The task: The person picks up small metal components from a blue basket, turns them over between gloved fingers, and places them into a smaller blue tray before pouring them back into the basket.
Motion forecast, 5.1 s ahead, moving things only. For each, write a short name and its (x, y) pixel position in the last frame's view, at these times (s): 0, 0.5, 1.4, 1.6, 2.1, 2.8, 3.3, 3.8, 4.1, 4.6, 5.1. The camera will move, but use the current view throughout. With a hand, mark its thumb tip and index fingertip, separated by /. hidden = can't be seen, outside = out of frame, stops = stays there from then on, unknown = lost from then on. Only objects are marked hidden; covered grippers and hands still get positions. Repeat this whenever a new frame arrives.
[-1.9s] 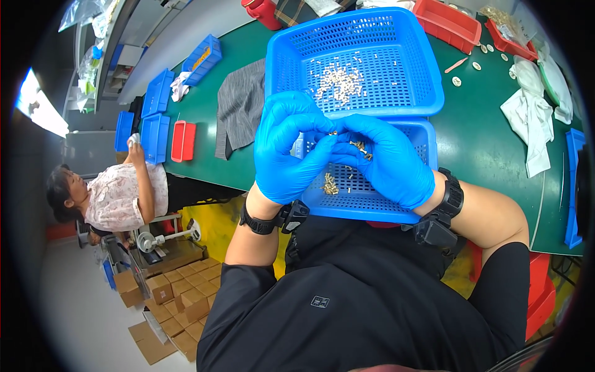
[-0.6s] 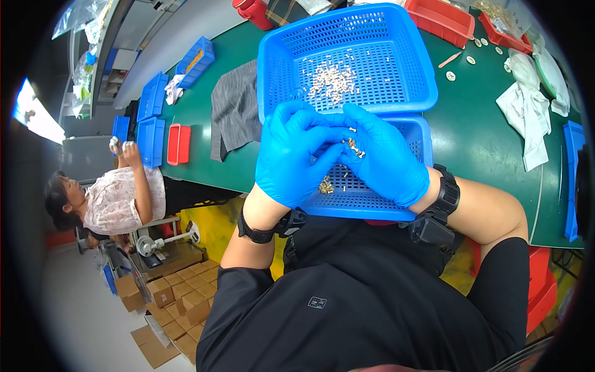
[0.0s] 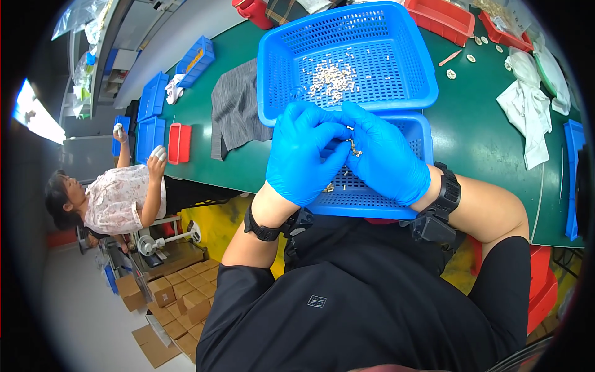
left hand: (342, 146)/(346, 136) (329, 148)/(336, 133) (341, 140)/(342, 128) (340, 140)/(339, 131) (340, 155)/(351, 140) (338, 154)/(340, 141) (329, 145)/(329, 134) (324, 138)/(319, 124) (324, 140)/(320, 125) (321, 140)/(318, 126) (317, 144)/(311, 128)
right hand: (344, 148)/(325, 124) (351, 101)/(319, 112) (335, 151)/(326, 111) (336, 149)/(324, 112) (338, 131)/(324, 109) (335, 145)/(319, 115) (334, 127)/(310, 116) (338, 120)/(313, 115) (339, 124)/(315, 120) (333, 124)/(311, 124) (329, 151)/(312, 134)

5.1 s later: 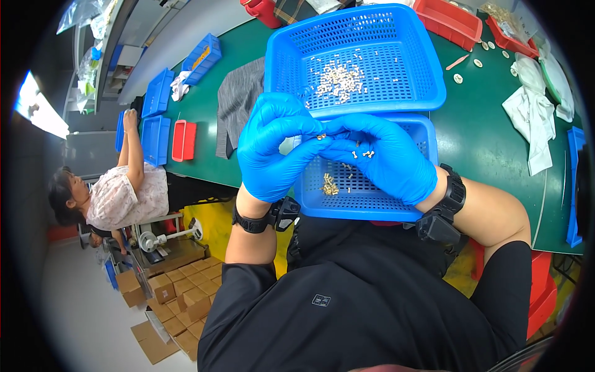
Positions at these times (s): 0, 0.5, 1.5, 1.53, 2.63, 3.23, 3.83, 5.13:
left hand: (325, 144)/(320, 128) (318, 111)/(314, 94) (353, 160)/(358, 145) (352, 160)/(357, 145) (318, 108)/(314, 94) (358, 154)/(362, 143) (338, 153)/(346, 140) (320, 167)/(319, 151)
right hand: (337, 151)/(320, 134) (345, 136)/(325, 124) (356, 112)/(329, 110) (357, 108)/(328, 109) (357, 97)/(320, 116) (364, 100)/(328, 105) (362, 96)/(324, 111) (436, 171)/(438, 172)

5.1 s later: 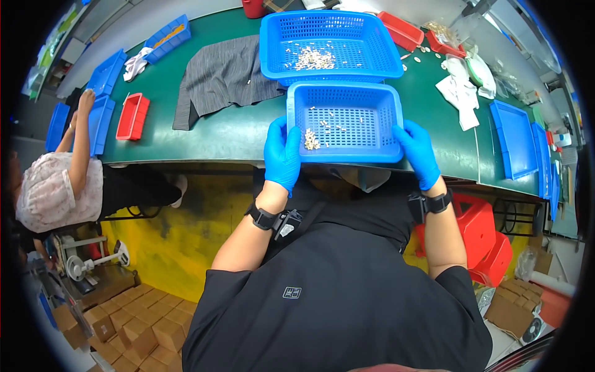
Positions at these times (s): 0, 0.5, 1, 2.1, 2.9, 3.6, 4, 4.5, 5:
small blue perforated basket: (345, 122) (376, 120) (352, 115) (443, 100) stops
pile of gold metal components: (311, 140) (345, 125) (349, 115) (299, 130) (318, 118) (333, 108) (332, 112) (331, 119) (333, 117)
left hand: (297, 127)/(292, 117) (316, 112)/(332, 104) (340, 96)/(355, 85) (300, 110)/(309, 110) (352, 122)/(357, 113) (317, 110)/(325, 98) (318, 114)/(321, 107) (315, 108)/(316, 99) (311, 112)/(314, 101)
right hand: (395, 127)/(395, 131) (415, 140)/(424, 160) (381, 161)/(398, 185) (444, 146)/(436, 141) (341, 107)/(317, 100) (336, 89)/(311, 81) (335, 93)/(308, 87) (323, 98)/(303, 98) (327, 98)/(310, 98)

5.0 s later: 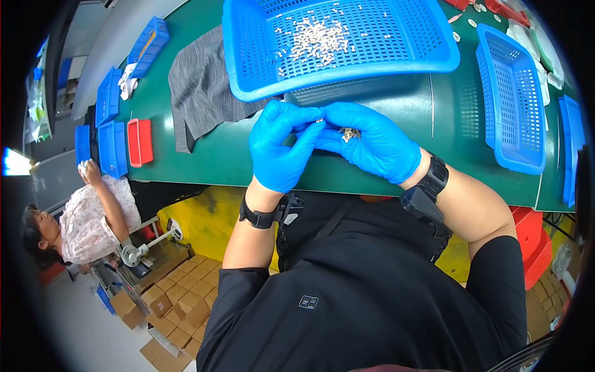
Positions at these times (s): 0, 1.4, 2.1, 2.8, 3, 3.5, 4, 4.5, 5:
pile of gold metal components: (351, 134) (354, 118) (353, 121) (351, 133) (353, 125) (356, 120) stops
left hand: (319, 126)/(319, 114) (338, 132)/(341, 124) (336, 132)/(337, 123) (321, 124)/(319, 111) (321, 125)/(315, 110) (340, 129)/(344, 119) (335, 124)/(336, 110) (331, 129)/(336, 119) (317, 99)/(314, 87)
right hand: (339, 107)/(312, 110) (351, 87)/(313, 83) (340, 103)/(315, 97) (333, 107)/(307, 103) (340, 100)/(311, 103) (352, 89)/(315, 85) (343, 102)/(312, 96) (338, 120)/(319, 94) (350, 92)/(320, 96)

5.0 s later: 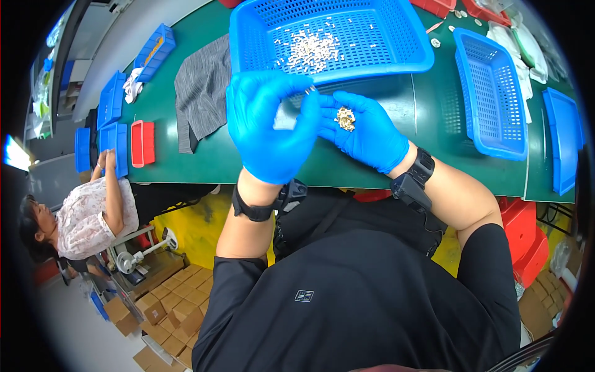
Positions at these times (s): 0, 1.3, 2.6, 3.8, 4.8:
pile of gold metal components: (345, 118) (368, 216) (378, 213) (382, 208) (381, 234)
left hand: (310, 98)/(307, 85) (352, 211)/(357, 205) (337, 192)/(330, 182) (365, 205)/(371, 200) (355, 205)/(358, 202)
right hand: (340, 94)/(313, 98) (361, 203)/(341, 195) (385, 182)/(352, 182) (396, 181)/(361, 168) (382, 207)/(361, 202)

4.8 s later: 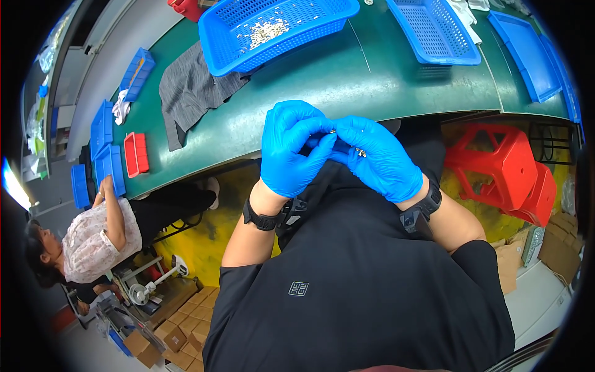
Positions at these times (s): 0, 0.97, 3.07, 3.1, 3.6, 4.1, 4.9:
pile of gold metal components: (360, 152) (359, 141) (355, 135) (355, 135) (353, 139) (353, 141) (355, 129)
left hand: (329, 136)/(327, 127) (317, 122)/(308, 115) (255, 41)/(243, 32) (254, 42)/(243, 31) (256, 47)/(251, 32) (271, 49)/(254, 37) (344, 133)/(349, 120)
right hand: (350, 124)/(330, 126) (353, 113)/(330, 124) (349, 112)/(329, 121) (349, 112)/(329, 122) (348, 115)/(328, 125) (347, 116)/(326, 127) (360, 97)/(329, 97)

